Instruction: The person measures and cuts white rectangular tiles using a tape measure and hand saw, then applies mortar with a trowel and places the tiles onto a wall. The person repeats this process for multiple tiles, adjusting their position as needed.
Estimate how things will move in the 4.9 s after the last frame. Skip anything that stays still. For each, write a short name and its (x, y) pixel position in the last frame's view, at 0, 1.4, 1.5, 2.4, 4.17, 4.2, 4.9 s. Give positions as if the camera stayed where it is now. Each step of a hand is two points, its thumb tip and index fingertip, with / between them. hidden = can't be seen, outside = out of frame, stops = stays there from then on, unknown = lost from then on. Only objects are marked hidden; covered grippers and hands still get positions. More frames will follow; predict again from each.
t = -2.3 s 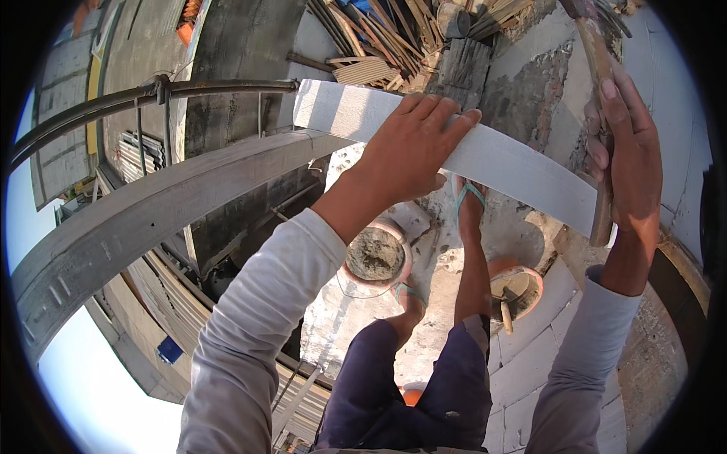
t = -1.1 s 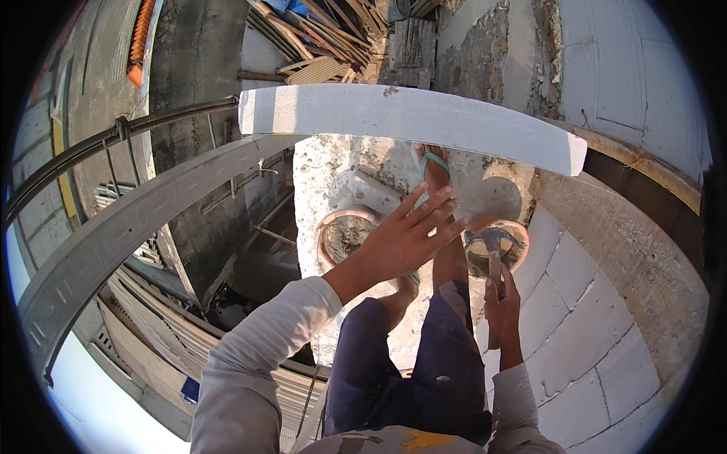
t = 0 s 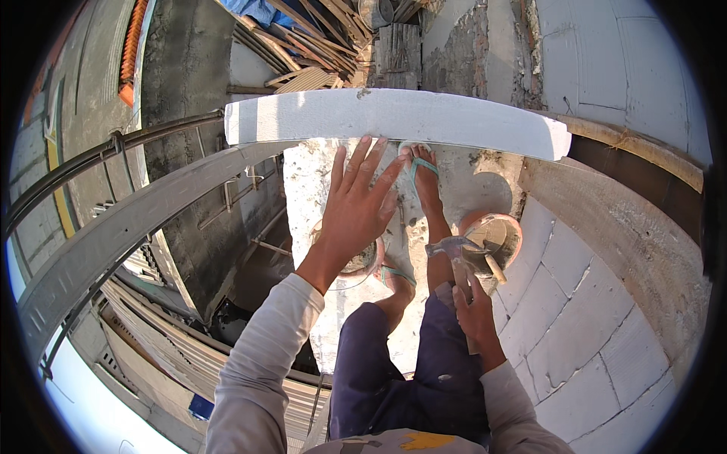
claw hammer with wooden handle: (459, 270) (444, 204) (443, 197) stops
tape measure with yellow blade: hidden (368, 361) (369, 363) (381, 368) (448, 249) (448, 248) (387, 177)
left hand: (390, 195)/(404, 159) (379, 354)/(373, 356) (381, 356)/(374, 360) (390, 362)/(385, 364) (460, 225)/(470, 218) (458, 227)/(467, 217) (390, 181)/(393, 162)
right hand: (458, 290)/(465, 275) (435, 226)/(433, 221) (434, 247)/(430, 246) (457, 382)/(465, 365) (468, 255)/(474, 240) (464, 253)/(471, 241) (554, 164)/(542, 164)

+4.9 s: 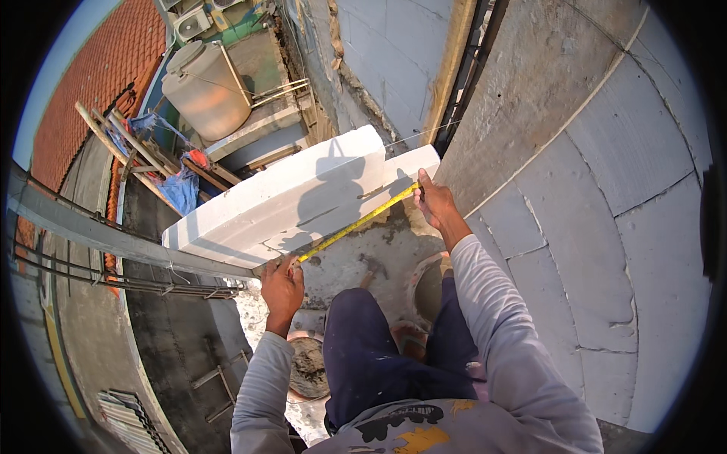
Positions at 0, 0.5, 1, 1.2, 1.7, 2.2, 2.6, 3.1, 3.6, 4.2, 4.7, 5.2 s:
tape measure with yellow blade: (289, 267) (285, 238) (298, 219) (300, 217) (303, 215) (301, 215) (299, 213) (303, 211) (304, 212) (307, 212) (316, 233) (404, 316)
left hand: (298, 272)/(293, 257) (295, 240)/(290, 232) (309, 220)/(303, 211) (310, 218)/(304, 209) (313, 215)/(308, 207) (310, 214)/(306, 208) (309, 214)/(305, 207) (313, 211)/(308, 205) (315, 211)/(309, 205) (315, 212)/(310, 206) (323, 233)/(318, 228) (415, 318)/(412, 307)
right hand: (420, 171)/(416, 182) (424, 156)/(419, 163) (426, 152)/(419, 150) (426, 151)/(419, 149) (429, 151)/(420, 147) (427, 152)/(418, 149) (428, 151)/(418, 148) (431, 150)/(422, 147) (431, 149)/(424, 147) (435, 150)/(426, 147) (429, 156)/(421, 155) (449, 301)/(445, 299)

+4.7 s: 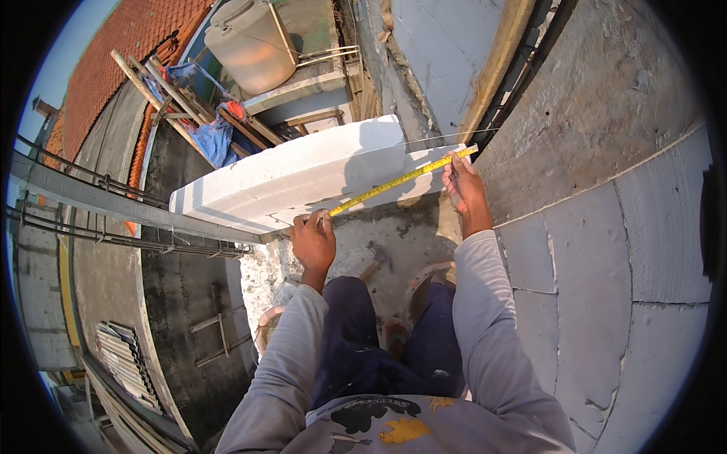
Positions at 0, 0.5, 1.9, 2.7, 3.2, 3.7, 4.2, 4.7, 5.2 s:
tape measure with yellow blade: (319, 217) (380, 330) (399, 444) hidden outside outside outside hidden hidden
left hand: (326, 218)/(323, 212) (390, 336)/(392, 323) (400, 451)/(389, 448) unknown
right hand: (455, 156)/(448, 153) (429, 329)/(426, 324) outside outside outside outside outside unknown

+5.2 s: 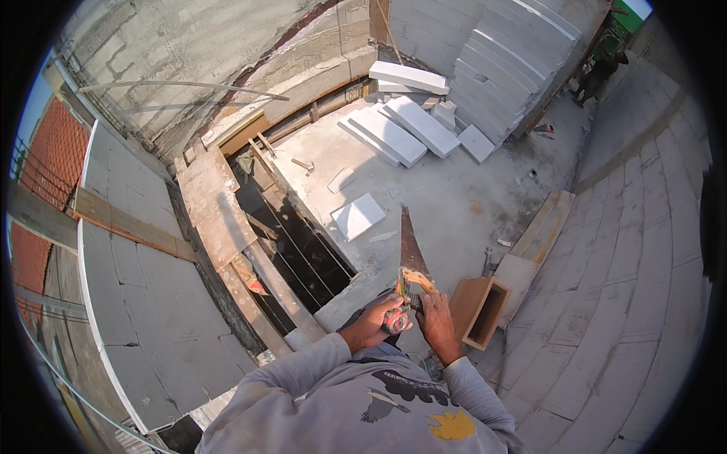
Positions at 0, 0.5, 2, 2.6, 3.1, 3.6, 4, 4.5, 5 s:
tape measure with yellow blade: (396, 318) (422, 177) (472, 155) (474, 187) (454, 232) (435, 246) (412, 233) (369, 245) (368, 242)
hand saw with orange handle: (411, 257) (423, 168) (453, 171) (445, 208) (426, 246) (411, 260) (399, 249) stops
white block offcut with chipped corner: (444, 115) (444, 115) (444, 107) (414, 157) (362, 209) (365, 214) stops
left hand: (399, 298)/(408, 298) (418, 161)/(422, 164) (469, 153)/(474, 154) (470, 184)/(473, 184) (453, 229)/(450, 231) (433, 245)/(430, 246) (411, 229)/(410, 231) (369, 241)/(370, 244) (368, 238)/(371, 241)
right hand: (420, 313)/(423, 295) (453, 178)/(452, 172) (457, 111)/(454, 116) (431, 154)/(431, 165) (377, 211)/(377, 217) (391, 214)/(389, 216) (403, 221)/(400, 223) (353, 206)/(348, 204) (347, 204)/(345, 204)

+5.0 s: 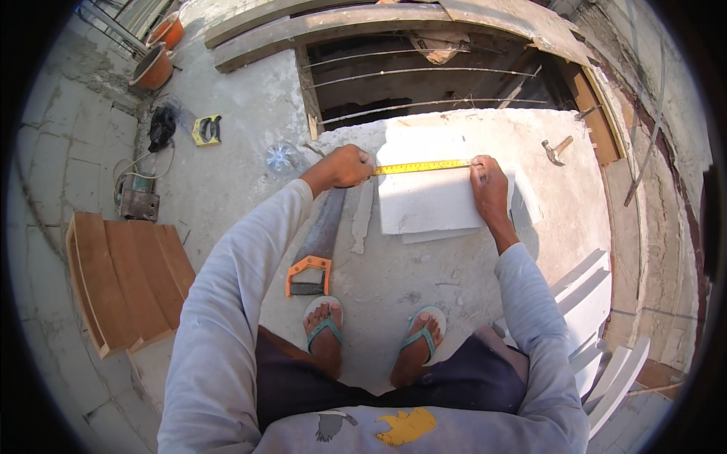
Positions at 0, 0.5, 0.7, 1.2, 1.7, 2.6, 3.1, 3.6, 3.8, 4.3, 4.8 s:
tape measure with yellow blade: (365, 169) (363, 164) (361, 162) (360, 159) (363, 165) (359, 192) (361, 205) (359, 202) (353, 182) (299, 213) (279, 234)
white block offcut with chipped corner: (432, 191) (432, 191) (432, 191) (432, 191) (432, 191) (441, 193) (447, 194) (447, 199) (446, 189) (439, 187) (439, 187)
left hand: (372, 172)/(366, 179) (369, 167)/(365, 171) (368, 165)/(366, 168) (367, 164)/(366, 166) (369, 169)/(367, 173) (367, 195)/(363, 203) (367, 182)/(372, 185) (367, 178)/(373, 179) (369, 161)/(372, 165) (314, 190)/(313, 200) (287, 235)/(279, 221)
right hand: (475, 168)/(476, 161) (475, 163)/(478, 161) (476, 162)/(478, 160) (476, 162)/(478, 159) (477, 167)/(479, 162) (492, 191)/(510, 177) (511, 188)/(509, 189) (512, 194)/(514, 189) (507, 182)/(512, 183) (417, 249)/(418, 234) (315, 274)/(329, 271)

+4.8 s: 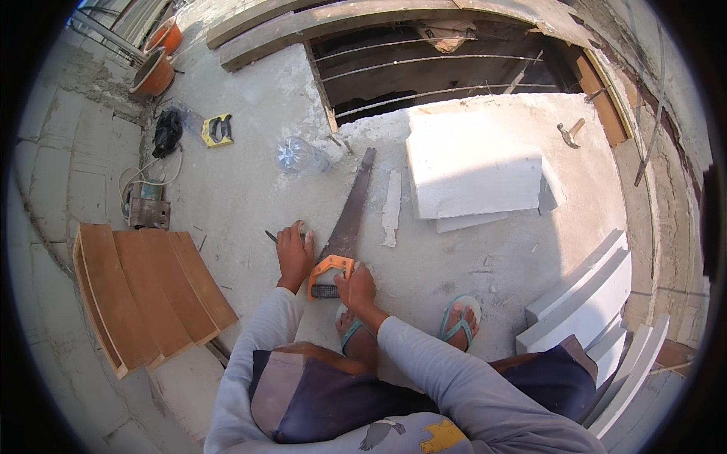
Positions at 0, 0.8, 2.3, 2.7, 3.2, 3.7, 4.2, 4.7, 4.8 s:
hand saw with orange handle: (344, 233) (542, 169) (537, 196) (529, 201) (534, 164) (527, 168) (530, 205) (532, 167) (530, 165)
white block offcut with chipped corner: (475, 173) (492, 157) (498, 163) (499, 163) (501, 164) (496, 158) (499, 157) stops
left hand: (309, 232)/(299, 218) (432, 139)/(411, 107) (502, 141)/(483, 128) stops
right hand: (342, 271)/(355, 267) (518, 226)/(534, 218) (511, 239)/(524, 224) (505, 247)/(516, 233) (513, 217)/(523, 203) (507, 223)/(512, 215) (508, 263)/(519, 249) (510, 223)/(518, 213) (510, 221)/(519, 211)

